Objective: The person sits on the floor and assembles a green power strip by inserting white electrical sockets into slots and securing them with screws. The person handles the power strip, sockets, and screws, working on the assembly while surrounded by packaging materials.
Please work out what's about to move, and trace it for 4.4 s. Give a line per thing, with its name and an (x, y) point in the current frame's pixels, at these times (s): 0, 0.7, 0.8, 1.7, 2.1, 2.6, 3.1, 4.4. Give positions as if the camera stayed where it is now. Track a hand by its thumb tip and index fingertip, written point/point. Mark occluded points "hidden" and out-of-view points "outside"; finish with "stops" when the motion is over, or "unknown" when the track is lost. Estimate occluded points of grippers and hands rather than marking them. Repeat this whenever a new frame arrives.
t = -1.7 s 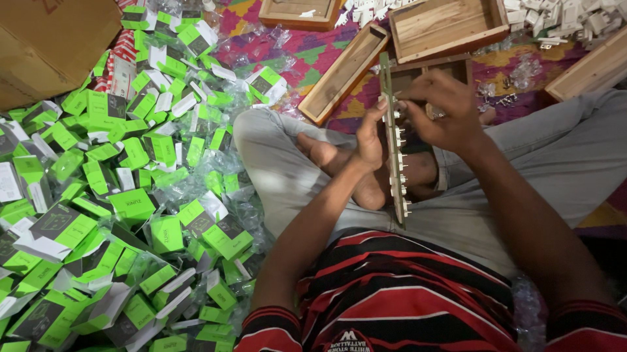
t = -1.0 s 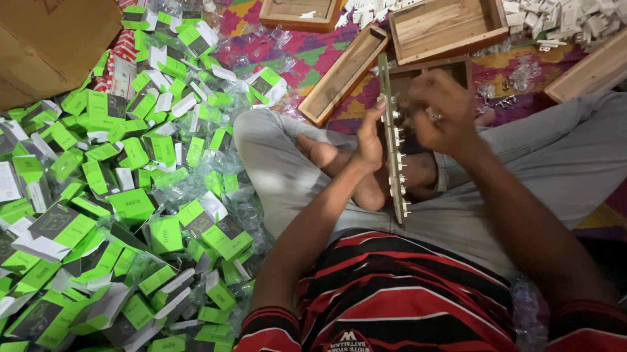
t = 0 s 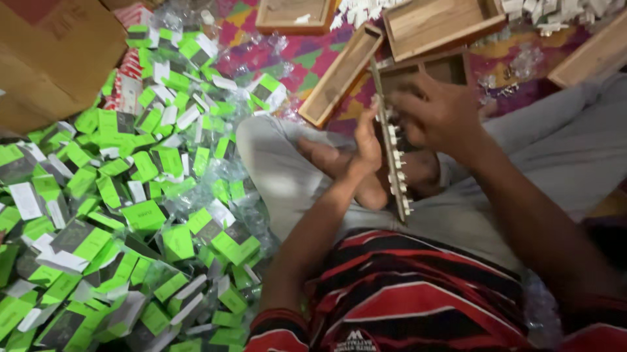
green power strip faceplate: (390, 145) (389, 146) (388, 146) (362, 119) (356, 122) (378, 137) (380, 143) (378, 144)
left hand: (369, 111)/(386, 106) (370, 108)/(385, 106) (371, 108)/(388, 110) (349, 90)/(343, 78) (337, 90)/(344, 84) (390, 98)/(387, 97) (395, 111)/(393, 109) (405, 133)/(387, 99)
right hand: (405, 115)/(393, 101) (402, 113)/(389, 97) (405, 112)/(396, 98) (441, 68)/(445, 60) (528, 49)/(526, 44) (543, 12)/(544, 1) (513, 3)/outside (397, 75)/(391, 63)

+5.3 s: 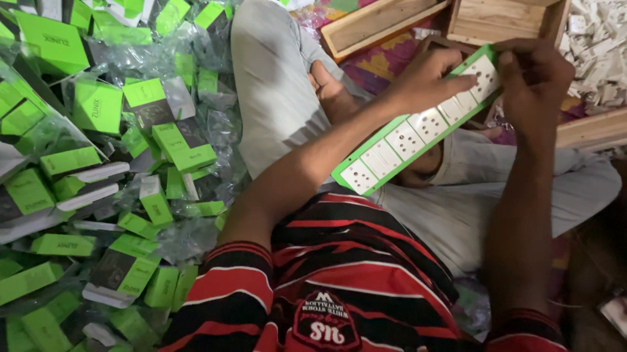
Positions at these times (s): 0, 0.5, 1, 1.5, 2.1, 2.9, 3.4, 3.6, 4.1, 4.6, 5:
green power strip faceplate: (419, 122) (416, 114) (414, 116) (414, 112) (413, 114) (409, 121) (414, 122) (415, 116) (401, 91) (403, 93) (403, 97)
white electrical socket: (480, 77) (472, 64) (465, 62) (465, 57) (468, 58) (466, 67) (473, 71) (474, 62) (436, 24) (440, 26) (441, 30)
left hand: (473, 80)/(465, 77) (463, 65)/(457, 69) (457, 63)/(445, 71) (456, 59)/(454, 64) (459, 65)/(444, 71) (461, 73)/(438, 70) (465, 77)/(442, 80) (454, 54)/(454, 67) (417, 16)/(421, 37) (419, 20)/(414, 45) (421, 23)/(413, 46)
right hand: (505, 53)/(504, 46) (478, 85)/(484, 75) (429, 105)/(426, 83) (434, 93)/(436, 73) (532, 45)/(535, 44) (470, 68)/(473, 58) (472, 64)/(490, 45) (514, 47)/(493, 48) (490, 101)/(497, 102) (480, 95)/(490, 91) (463, 100)/(480, 94)

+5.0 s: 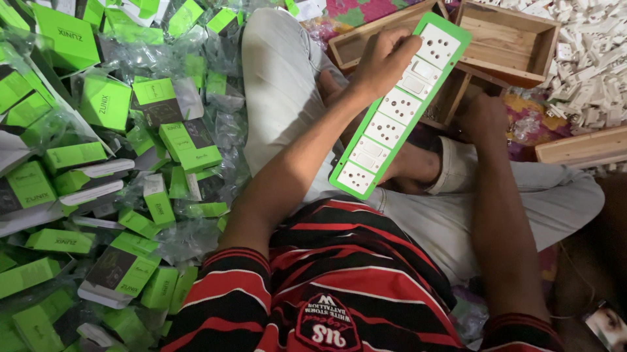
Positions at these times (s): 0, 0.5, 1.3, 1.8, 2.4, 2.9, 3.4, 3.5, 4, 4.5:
green power strip faceplate: (400, 107) (393, 106) (390, 111) (367, 95) (378, 104) (390, 124) (392, 125) (392, 128) (394, 128) (400, 127)
white electrical socket: (437, 46) (428, 45) (422, 48) (400, 28) (416, 45) (433, 81) (431, 84) (432, 87) (438, 88) (450, 82)
left hand: (419, 39)/(410, 60) (415, 39)/(412, 56) (405, 39)/(398, 72) (385, 43)/(396, 62) (403, 54)/(412, 78) (419, 71)/(453, 95) (418, 78)/(444, 101) (418, 80)/(443, 103) (425, 82)/(451, 99) (445, 71)/(454, 57)
right hand: (455, 114)/(470, 110) (456, 111)/(475, 109) (452, 112)/(467, 107) (466, 104)/(479, 107) (462, 75)/(470, 69) (447, 92)/(460, 85) (456, 92)/(464, 83) (457, 95)/(464, 84) (460, 99)/(470, 90) (467, 91)/(477, 87)

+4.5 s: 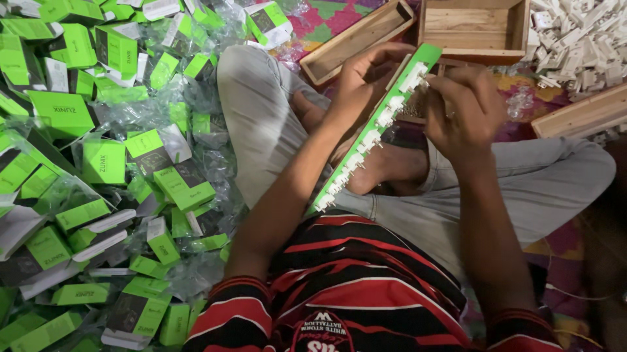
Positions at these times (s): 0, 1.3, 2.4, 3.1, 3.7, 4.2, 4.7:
green power strip faceplate: (373, 130) (370, 125) (368, 127) (355, 134) (365, 144) (375, 139) (364, 142)
white electrical socket: (412, 78) (409, 68) (404, 70) (375, 70) (397, 83) (412, 79) (399, 81)
left hand: (403, 69)/(413, 53) (401, 62)/(410, 77) (389, 54)/(421, 66) (394, 71)/(372, 52) (406, 117)/(384, 51) (414, 119)/(398, 48) (402, 116)/(384, 53)
right hand: (429, 85)/(435, 81) (421, 87)/(427, 79) (512, 76)/(445, 74) (414, 98)/(416, 92) (390, 103)/(385, 87) (394, 97)/(393, 79) (427, 80)/(439, 53)

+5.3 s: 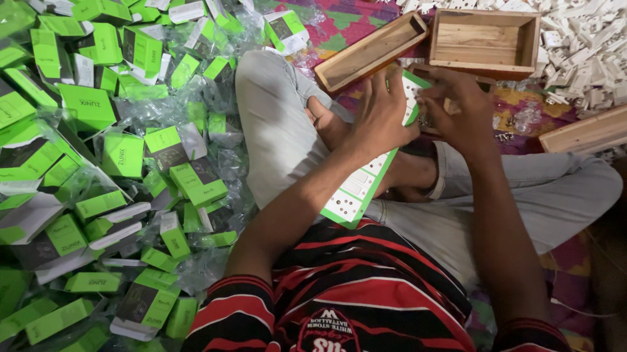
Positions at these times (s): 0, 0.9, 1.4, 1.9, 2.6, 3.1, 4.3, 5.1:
green power strip faceplate: (376, 150) (372, 139) (381, 138) (380, 137) (368, 149) (368, 144) (401, 143) (401, 146)
white electrical socket: (409, 91) (399, 77) (410, 74) (409, 76) (396, 97) hidden (439, 94) (437, 95)
left hand: (415, 123)/(399, 65) (412, 109)/(400, 68) (419, 108)/(422, 75) (415, 114)/(422, 85) (399, 120)/(401, 95) (400, 111)/(399, 88) (440, 111)/(439, 92) (442, 113)/(442, 93)
right hand: (426, 97)/(437, 74) (443, 90)/(445, 70) (481, 81)/(487, 76) (458, 123)/(460, 117) (456, 128)/(465, 130) (471, 113)/(475, 110) (454, 95)/(463, 84) (456, 98)/(462, 90)

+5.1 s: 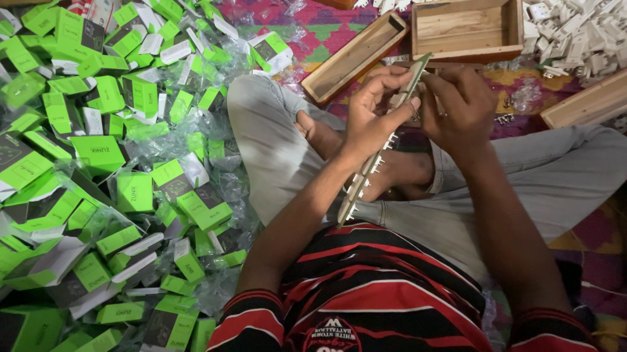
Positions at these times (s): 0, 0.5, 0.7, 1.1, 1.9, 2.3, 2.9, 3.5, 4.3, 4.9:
green power strip faceplate: (382, 141) (376, 144) (376, 141) (378, 145) (374, 151) (381, 151) (383, 156) (392, 156) (359, 62) (356, 55)
white electrical socket: (407, 86) (394, 84) (394, 82) (399, 84) (394, 92) (401, 90) (407, 90) (431, 100) (387, 37) (388, 30)
left hand: (415, 102)/(410, 83) (404, 99)/(398, 77) (404, 100)/(398, 77) (405, 105)/(401, 82) (402, 107)/(391, 87) (406, 109)/(397, 91) (416, 114)/(406, 92) (418, 154)/(406, 119) (376, 74)/(375, 48) (362, 84)/(349, 53)
right hand: (424, 86)/(426, 77) (406, 99)/(413, 61) (421, 94)/(422, 59) (420, 97)/(418, 69) (425, 103)/(423, 66) (425, 114)/(421, 74) (430, 117)/(421, 86) (473, 103)/(473, 94) (452, 112)/(453, 102) (435, 112)/(440, 104)

